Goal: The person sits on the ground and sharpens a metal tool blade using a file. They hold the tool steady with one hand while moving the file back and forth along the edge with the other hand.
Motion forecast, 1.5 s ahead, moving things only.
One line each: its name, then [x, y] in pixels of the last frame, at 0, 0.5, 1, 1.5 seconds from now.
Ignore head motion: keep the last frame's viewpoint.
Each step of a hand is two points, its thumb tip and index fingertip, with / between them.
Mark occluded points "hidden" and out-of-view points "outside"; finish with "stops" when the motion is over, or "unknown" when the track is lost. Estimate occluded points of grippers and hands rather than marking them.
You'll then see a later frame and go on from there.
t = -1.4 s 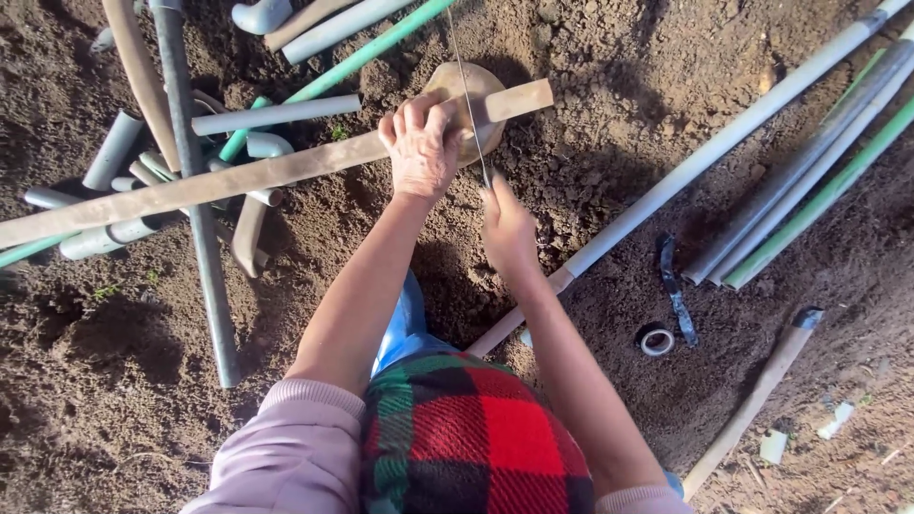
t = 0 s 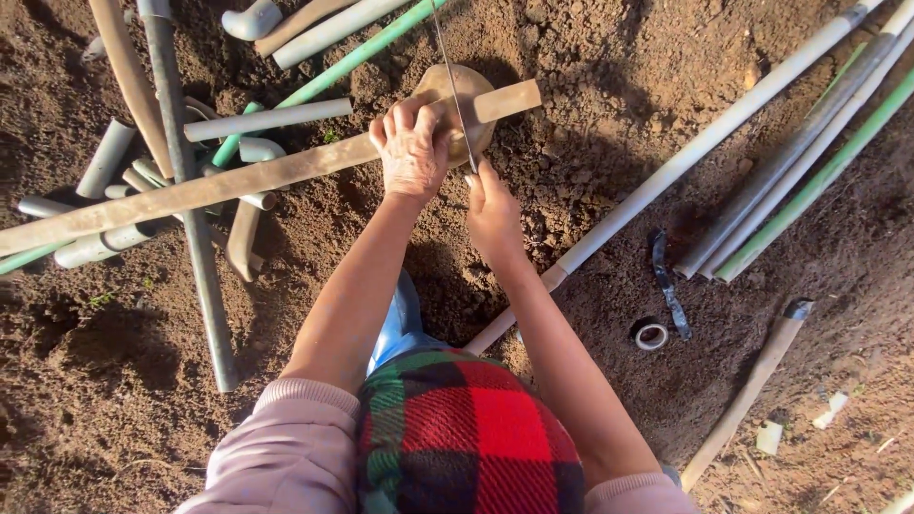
thin metal hacksaw blade: [454, 91] [475, 171] [447, 82] [475, 170]
right hand: [474, 184]/[482, 165] [496, 262]/[501, 234] [467, 172]/[476, 153] [494, 259]/[498, 235]

